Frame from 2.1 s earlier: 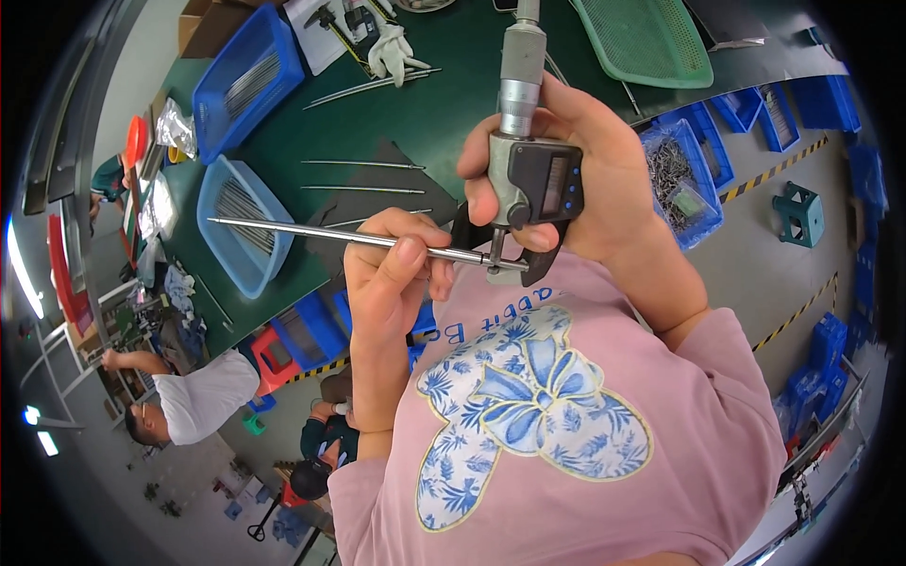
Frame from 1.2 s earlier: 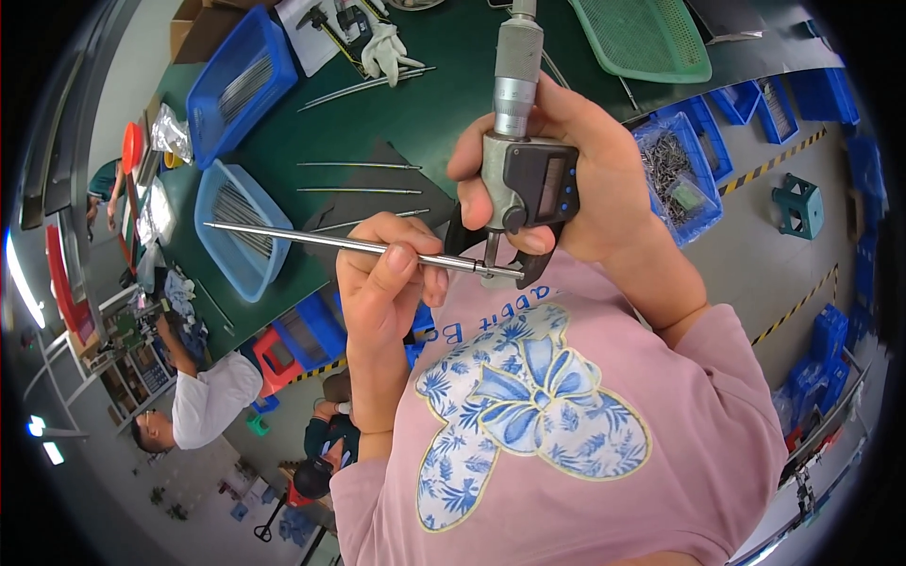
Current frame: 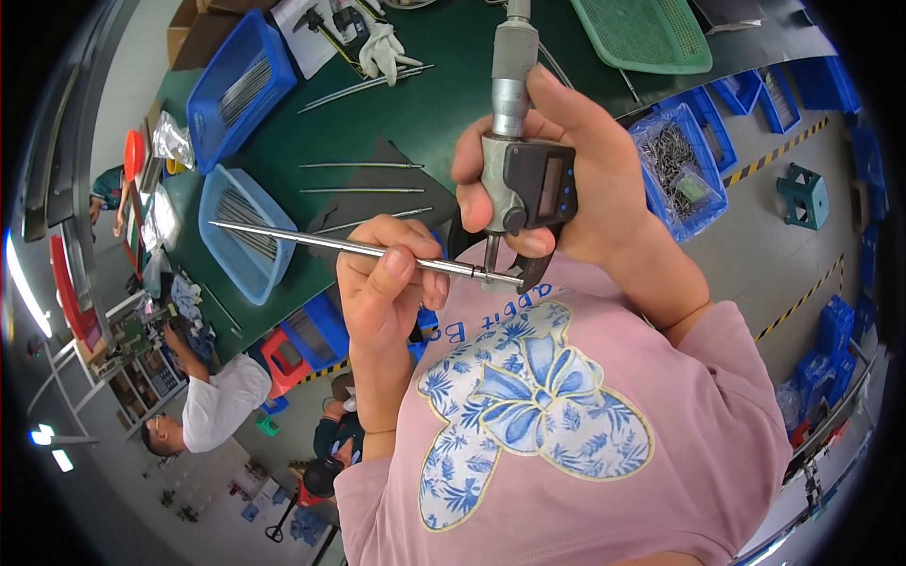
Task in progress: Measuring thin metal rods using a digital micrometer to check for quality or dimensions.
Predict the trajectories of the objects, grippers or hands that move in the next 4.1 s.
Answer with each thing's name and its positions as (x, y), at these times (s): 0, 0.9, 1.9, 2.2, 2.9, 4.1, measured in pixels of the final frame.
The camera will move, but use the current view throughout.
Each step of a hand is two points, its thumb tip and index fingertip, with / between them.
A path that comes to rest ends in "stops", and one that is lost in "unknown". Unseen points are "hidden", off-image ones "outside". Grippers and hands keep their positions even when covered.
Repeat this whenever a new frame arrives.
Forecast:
digital micrometer: (520, 164) (505, 166) (551, 143) (594, 192) (584, 216) (637, 169)
thin steel rod: (364, 249) (352, 245) (281, 156) (257, 106) (262, 106) hidden
thin steel rod: (362, 86) (362, 86) (362, 86) (362, 86) (362, 86) (284, 105)
left hand: (389, 256)/(426, 250) (377, 252)/(412, 247) (303, 142)/(322, 145) (259, 92)/(262, 92) (264, 100)/(269, 99) (373, 113)/(374, 113)
right hand: (542, 71)/(464, 170) (534, 69)/(448, 169) (588, 85)/(514, 121) (628, 150)/(572, 158) (621, 179)/(576, 173) (667, 134)/(617, 138)

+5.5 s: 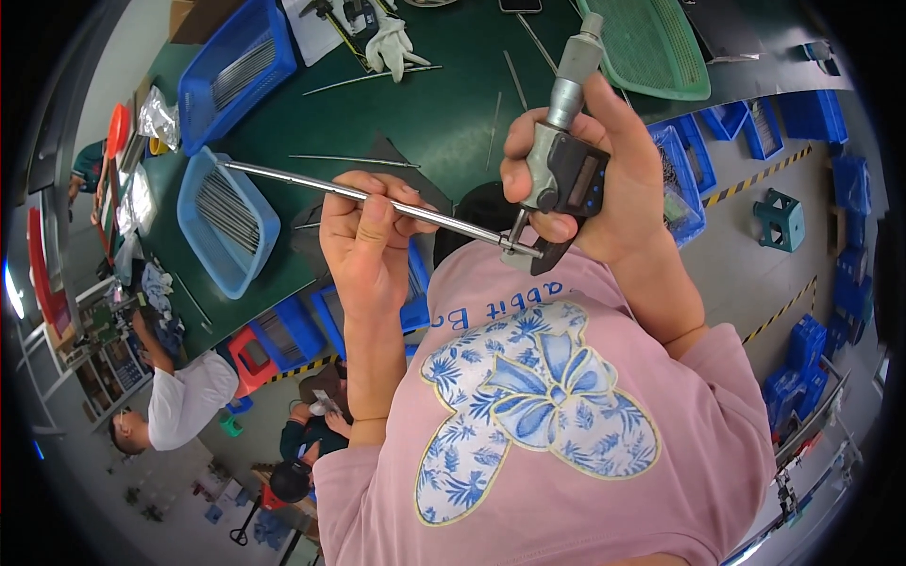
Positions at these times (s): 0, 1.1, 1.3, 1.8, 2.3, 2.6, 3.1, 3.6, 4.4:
digital micrometer: (561, 156) (554, 164) (556, 165) (549, 165) (566, 172) (522, 149) (491, 109) (471, 187) (524, 234)
thin steel rod: (382, 202) (389, 216) (391, 215) (389, 218) (401, 220) (346, 207) (394, 250) (310, 258) (338, 261)
left hand: (375, 197)/(377, 184) (360, 211)/(369, 197) (363, 210)/(369, 196) (356, 212)/(358, 197) (369, 214)/(373, 197) (339, 201)/(348, 173) (351, 212)/(359, 180) (275, 239)/(273, 204) (305, 199)/(344, 232)
right hand: (602, 77)/(513, 144) (587, 88)/(505, 154) (592, 87)/(506, 156) (591, 87)/(499, 155) (601, 97)/(520, 160) (556, 72)/(476, 133) (467, 72)/(441, 87) (501, 53)/(401, 188) (583, 106)/(462, 233)

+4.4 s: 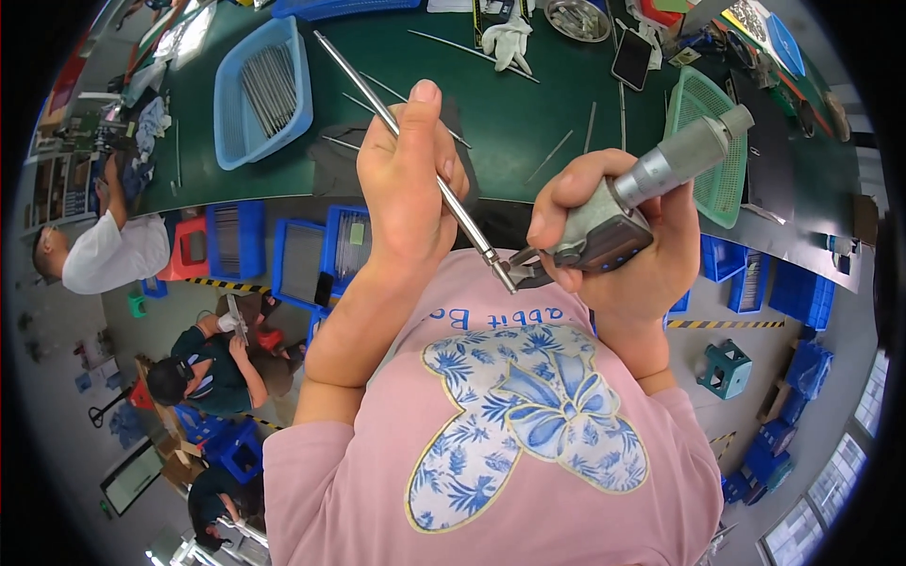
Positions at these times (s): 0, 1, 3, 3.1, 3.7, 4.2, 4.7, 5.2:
digital micrometer: (616, 216) (600, 185) (592, 185) (606, 181) (640, 197) (634, 201) (637, 206) (616, 201)
thin steel rod: (416, 156) (450, 164) (401, 155) (402, 156) (438, 169) (438, 169) (444, 170) (434, 174)
left hand: (422, 86)/(428, 139) (456, 110)/(455, 147) (454, 155)/(479, 152) (445, 153)/(474, 156) (469, 171)/(488, 196) (485, 178)/(495, 205) (492, 180)/(498, 209) (464, 176)/(476, 201)
right hand: (698, 157)/(572, 188) (674, 126)/(549, 158) (616, 150)/(573, 149) (637, 149)/(584, 149) (706, 146)/(605, 161) (690, 141)/(590, 169) (698, 152)/(593, 175) (680, 149)/(579, 173)

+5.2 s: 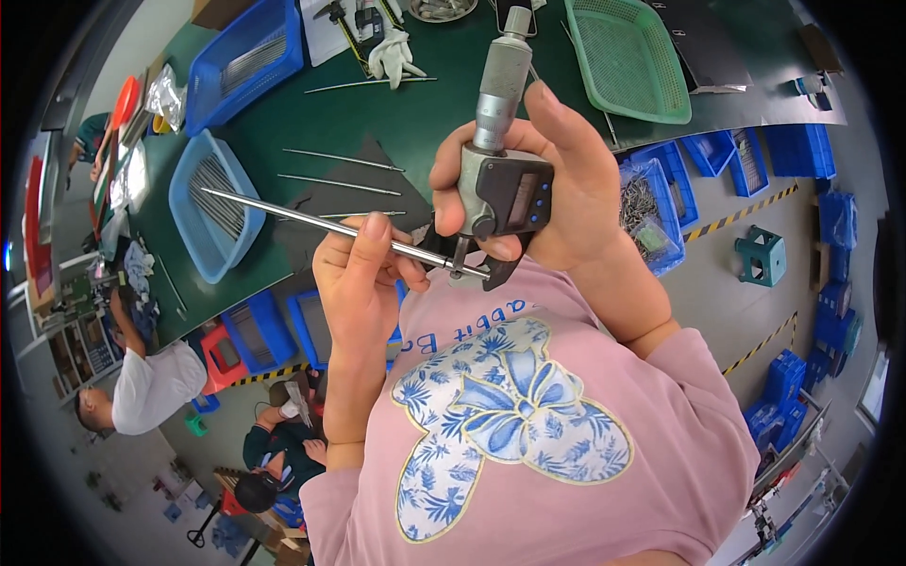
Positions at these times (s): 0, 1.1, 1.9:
digital micrometer: (498, 177) (506, 172) (475, 156)
left hand: (370, 220)/(395, 234) (365, 219)/(396, 239) (355, 202)/(380, 219)
right hand: (542, 84)/(448, 171) (545, 82)/(452, 169) (509, 74)/(427, 152)

